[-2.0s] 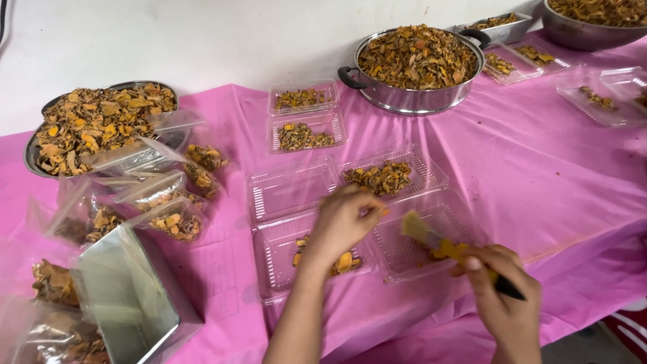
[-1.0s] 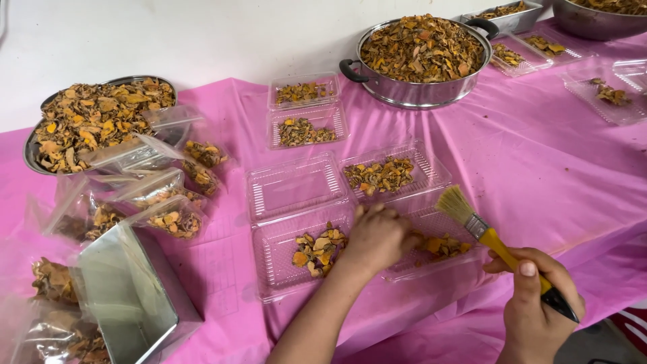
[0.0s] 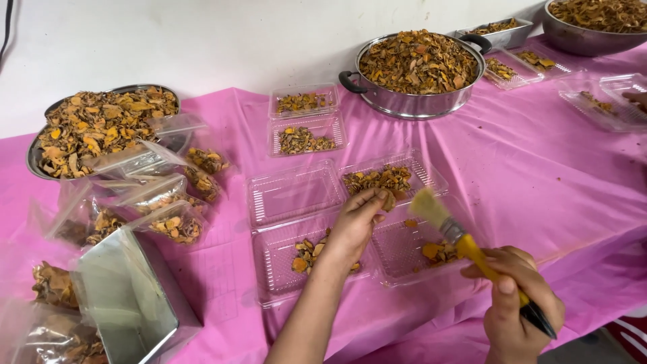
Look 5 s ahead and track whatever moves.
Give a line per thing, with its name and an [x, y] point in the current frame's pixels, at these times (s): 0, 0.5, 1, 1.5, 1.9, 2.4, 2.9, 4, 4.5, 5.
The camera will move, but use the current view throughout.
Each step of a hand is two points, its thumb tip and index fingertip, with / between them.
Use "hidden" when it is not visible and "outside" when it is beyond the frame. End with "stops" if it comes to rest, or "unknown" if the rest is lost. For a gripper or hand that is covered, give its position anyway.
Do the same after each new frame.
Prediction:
yellow-handled paintbrush: [469, 248] [497, 247] [498, 250] [439, 256] [433, 255] [500, 250] [508, 251] [468, 253] [509, 252] [457, 250]
dried turmeric slice: hidden hidden hidden [399, 197] [394, 211] hidden hidden hidden hidden hidden
left hand: [385, 196]/[389, 206] [358, 221]/[345, 243] [419, 231]/[408, 243] [394, 200]/[404, 203] [386, 209]/[397, 208] [379, 217]/[369, 208] [370, 210]/[369, 210] [380, 213]/[384, 214] [430, 235]/[434, 225] [421, 203]/[432, 201]
right hand: [496, 279]/[483, 266] [531, 262]/[518, 259] [532, 271]/[520, 265] [454, 264]/[450, 269] [453, 273]/[445, 264] [531, 267]/[519, 260] [537, 266]/[528, 258] [485, 263]/[478, 258] [541, 262]/[531, 261] [483, 261]/[476, 261]

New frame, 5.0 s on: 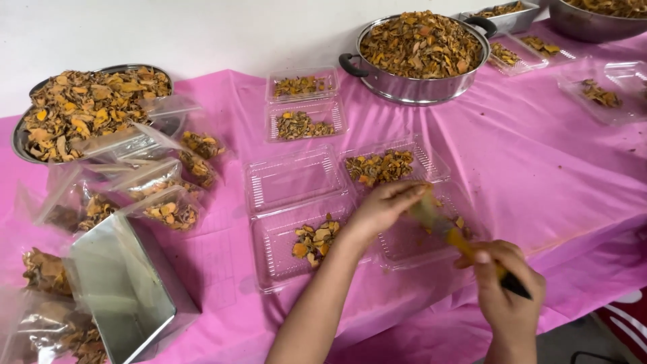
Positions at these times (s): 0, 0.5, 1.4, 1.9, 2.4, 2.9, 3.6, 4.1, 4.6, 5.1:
yellow-handled paintbrush: [461, 243] [484, 241] [533, 247] [460, 239] [510, 242] [480, 246] [520, 238] [538, 250] [504, 232] [455, 248]
dried turmeric slice: hidden hidden hidden hidden hidden [425, 202] [340, 197] hidden hidden hidden
left hand: [425, 195]/[435, 193] [418, 191]/[426, 184] [411, 226]/[414, 229] [413, 202]/[422, 197] [411, 239]/[407, 211] [420, 206]/[425, 200] [345, 218]/[348, 206] [426, 210]/[426, 214] [411, 197]/[416, 179] [411, 195]/[414, 171]
right hand: [487, 254]/[480, 254] [504, 263]/[499, 255] [567, 257]/[553, 262] [472, 259]/[468, 251] [539, 248]/[528, 252] [500, 262]/[492, 256] [546, 249]/[535, 249] [568, 258]/[558, 259] [524, 259]/[518, 246] [476, 254]/[472, 252]

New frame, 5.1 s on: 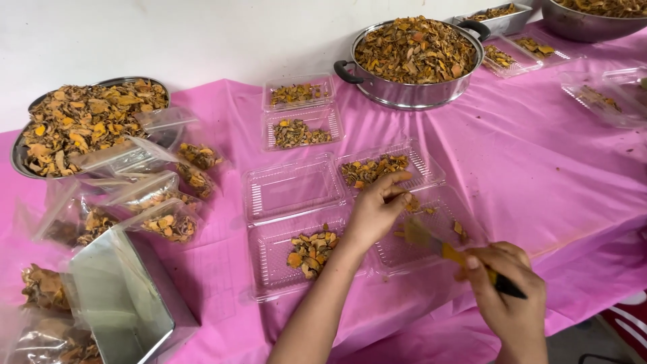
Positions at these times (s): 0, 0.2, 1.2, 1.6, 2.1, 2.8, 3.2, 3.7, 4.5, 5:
yellow-handled paintbrush: [455, 255] [495, 239] [496, 252] [499, 251] [465, 249] [540, 258] [571, 270] [573, 273] [562, 268] [463, 251]
dried turmeric slice: hidden [402, 234] [402, 234] [409, 220] [418, 203] hidden hidden hidden hidden hidden
dried turmeric slice: hidden hidden hidden hidden hidden hidden hidden hidden [438, 201] [419, 195]
left hand: [410, 201]/[412, 177] [406, 198]/[415, 179] [337, 228]/[341, 228] [390, 229]/[387, 236] [416, 209]/[419, 204] [345, 218]/[326, 236] [402, 222]/[406, 214] [422, 219]/[421, 218] [434, 207]/[436, 206] [415, 201]/[421, 189]
right hand: [476, 261]/[472, 258] [514, 262]/[505, 251] [520, 267]/[510, 260] [527, 265]/[515, 259] [495, 273]/[486, 261] [571, 268]/[560, 272] [609, 283]/[594, 290] [611, 284]/[597, 290] [600, 288]/[586, 282] [484, 270]/[479, 269]

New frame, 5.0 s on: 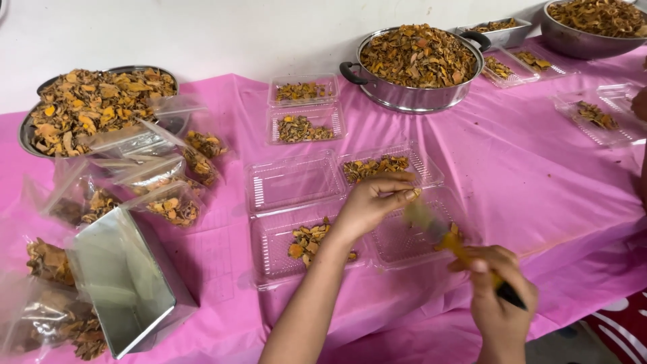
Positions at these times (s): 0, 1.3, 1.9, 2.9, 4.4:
yellow-handled paintbrush: [455, 246] [567, 265] [477, 199] [477, 207] [476, 208]
left hand: [411, 198]/[418, 186] [462, 244]/[465, 244] [469, 229]/[463, 229] [437, 226]/[435, 223] [427, 230]/[426, 231]
right hand: [473, 263]/[469, 262] [608, 277]/[592, 282] [485, 219]/[488, 204] [475, 218]/[479, 206] [474, 218]/[479, 206]

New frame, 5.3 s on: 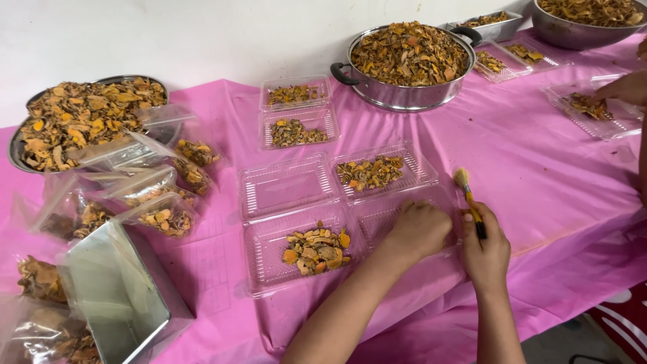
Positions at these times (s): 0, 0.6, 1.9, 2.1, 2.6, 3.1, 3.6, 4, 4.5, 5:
yellow-handled paintbrush: [471, 203] [474, 217] [498, 203] [489, 197] [471, 193] [474, 197] [452, 237] [471, 212] [468, 189] [464, 187]
dried turmeric slice: hidden [433, 248] [433, 248] [433, 248] [437, 246] [410, 209] [396, 196] hidden hidden hidden
left hand: [440, 233]/[439, 232] [400, 192]/[403, 185] [391, 253]/[417, 241] [406, 264]/[426, 250] [436, 252]/[435, 250] [408, 211]/[408, 203] [391, 198]/[395, 194] [342, 190]/[342, 189] [305, 205]/[301, 195] [314, 215]/[320, 201]
right hand: [468, 214]/[473, 201] [509, 252]/[494, 231] [520, 207]/[504, 203] [499, 207]/[490, 197] [475, 204]/[471, 192] [471, 209]/[473, 198] [468, 257]/[456, 250] [491, 222]/[481, 217] [490, 196]/[484, 192] [461, 207]/[469, 190]

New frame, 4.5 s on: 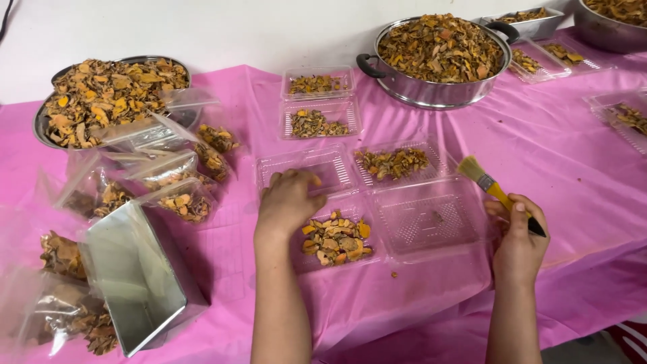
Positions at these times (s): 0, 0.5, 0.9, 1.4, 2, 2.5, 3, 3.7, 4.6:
yellow-handled paintbrush: [499, 194] [494, 191] [540, 195] [456, 198] [465, 180] stops
clear clamshell container with large turmeric slices: [311, 200] [309, 204] [309, 205] [314, 206] [314, 207] [318, 201] [318, 193] [315, 181] [319, 182]
handful of dried turmeric slices: [337, 239] [337, 239] [337, 239] [337, 239] [337, 239] [337, 239] [337, 239] [313, 217] [325, 211]
left hand: [325, 199]/[320, 188] [331, 209]/[339, 195] [321, 205]/[332, 197] [334, 195]/[340, 195] [300, 184]/[302, 188] [277, 197]/[267, 183] [268, 189]/[269, 181] [270, 186]/[272, 179] [282, 188]/[282, 184]
right hand: [519, 202]/[512, 198] [486, 212]/[496, 194] [521, 217]/[531, 200] [450, 236]/[464, 206] [369, 265]/[379, 219] [351, 173]/[348, 152] [345, 158]/[347, 151] [321, 237]/[314, 202] [335, 221]/[324, 196]

